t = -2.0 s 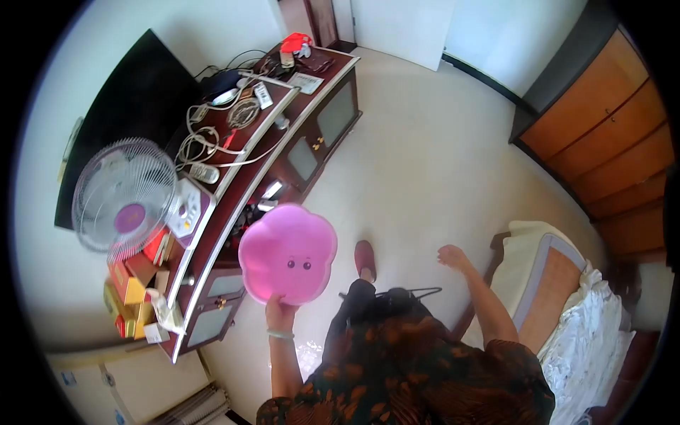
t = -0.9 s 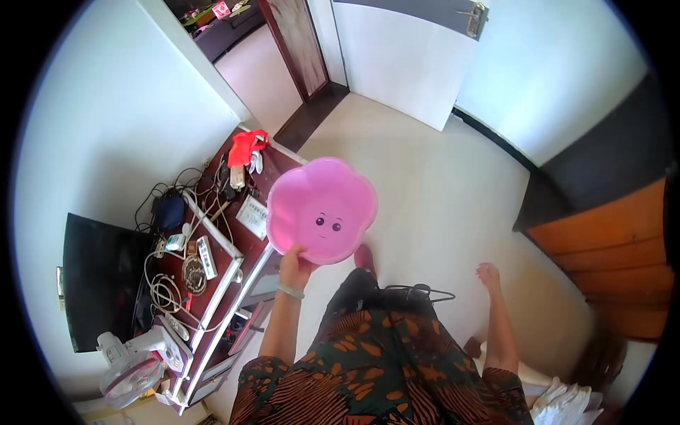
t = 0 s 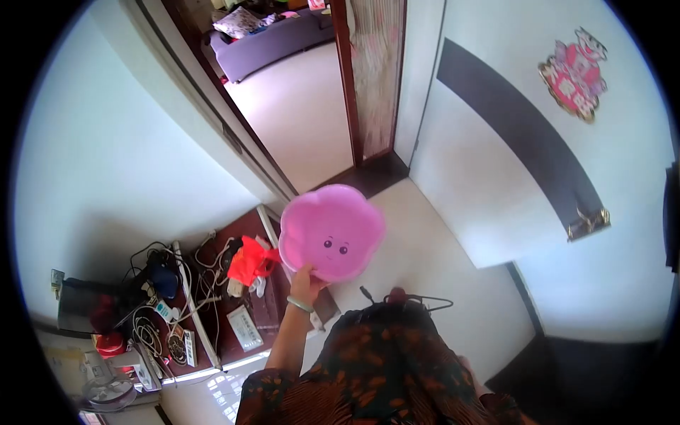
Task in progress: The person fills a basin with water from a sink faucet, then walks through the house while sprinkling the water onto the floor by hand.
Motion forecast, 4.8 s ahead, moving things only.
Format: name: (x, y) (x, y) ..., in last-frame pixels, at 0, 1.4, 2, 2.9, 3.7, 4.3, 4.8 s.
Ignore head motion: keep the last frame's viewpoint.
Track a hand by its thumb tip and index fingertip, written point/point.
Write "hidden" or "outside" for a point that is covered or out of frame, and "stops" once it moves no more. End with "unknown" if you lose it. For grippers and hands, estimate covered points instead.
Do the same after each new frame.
pink flower-shaped plastic basin: (330, 233) (279, 80) (275, 57) (313, 22) (357, 1) outside outside
left hand: (314, 265)/(318, 261) (273, 89)/(277, 92) (268, 62)/(271, 64) (307, 24)/(308, 27) (352, 2)/(351, 5) outside outside
right hand: (451, 360)/(450, 361) (394, 144)/(391, 146) (348, 94)/(349, 97) (381, 52)/(382, 53) (388, 36)/(388, 37) outside outside

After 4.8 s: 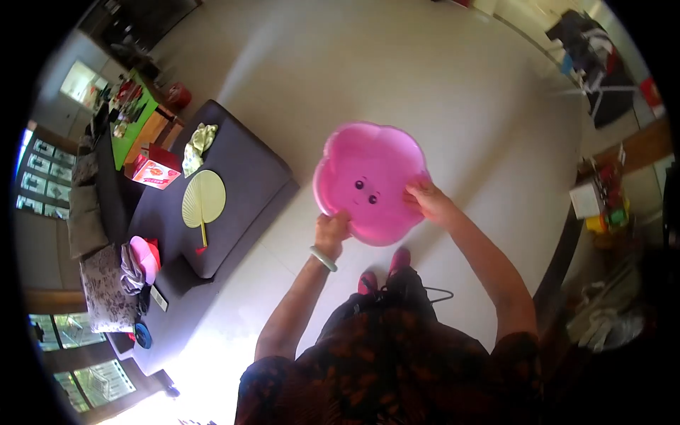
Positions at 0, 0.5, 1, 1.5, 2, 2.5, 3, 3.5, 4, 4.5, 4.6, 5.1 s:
pink flower-shaped plastic basin: (372, 183) (352, 83) (320, 42) (293, 7) outside outside outside outside outside outside outside outside
left hand: (344, 212)/(347, 212) (347, 106)/(347, 109) (310, 54)/(313, 58) (284, 14)/(286, 17) outside outside outside outside outside outside outside outside
right hand: (409, 184)/(403, 184) outside (334, 40)/(328, 45) (304, 1)/(302, 4) outside outside outside outside outside outside outside outside

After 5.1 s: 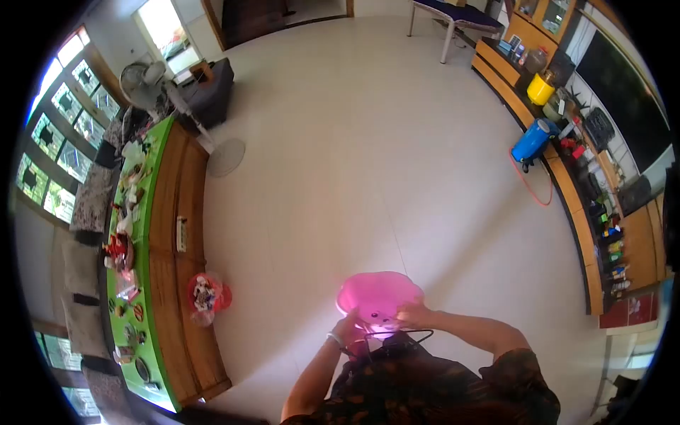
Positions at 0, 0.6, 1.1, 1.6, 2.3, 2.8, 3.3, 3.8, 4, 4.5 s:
pink flower-shaped plastic basin: (379, 301) (457, 158) outside outside outside outside outside (602, 408) (578, 422) (597, 410)
left hand: (354, 308)/(363, 318) (337, 309)/(336, 301) (331, 318)/(339, 317) (410, 329)/(402, 325) (521, 367)/(519, 365) (565, 352)/(565, 349) (595, 364)/(593, 362) (606, 358)/(605, 356) (621, 355)/(619, 354) (625, 358)/(623, 358)
right hand: (394, 326)/(394, 317) (448, 173)/(450, 169) outside outside outside outside outside (600, 407)/(599, 408) (581, 416)/(578, 418) (600, 406)/(597, 407)

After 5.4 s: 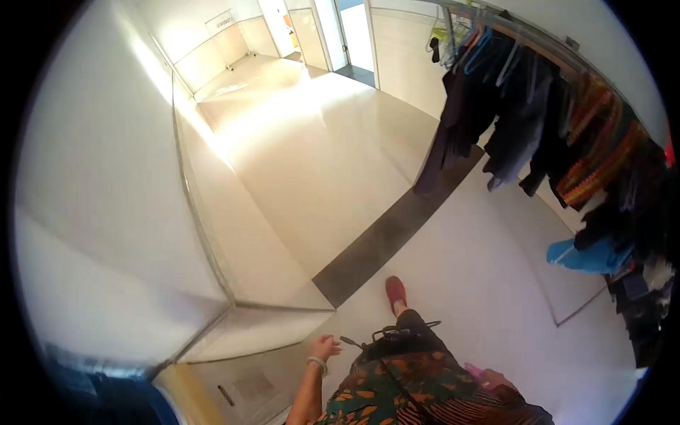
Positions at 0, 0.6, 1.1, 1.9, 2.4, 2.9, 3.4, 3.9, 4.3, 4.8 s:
pink flower-shaped plastic basin: (475, 373) (338, 135) (348, 160) (276, 67) (280, 78) (269, 50) (266, 54) (272, 45) (267, 24) (276, 19)
left hand: (331, 338)/(332, 336) (287, 246)/(289, 249) (245, 171)/(247, 173) (234, 126)/(233, 129) (224, 94)/(225, 96) (229, 80)/(230, 80) (225, 74)/(226, 76) (237, 55)/(237, 57) (247, 41)/(248, 42) (268, 21)/(269, 23)
right hand: (481, 376)/(478, 370) (345, 141)/(348, 143) (349, 158)/(354, 160) (277, 70)/(279, 71) (278, 77)/(283, 79) (268, 52)/(270, 52) (264, 54)/(267, 54) (272, 44)/(274, 45) (266, 27)/(266, 26) (275, 20)/(276, 21)

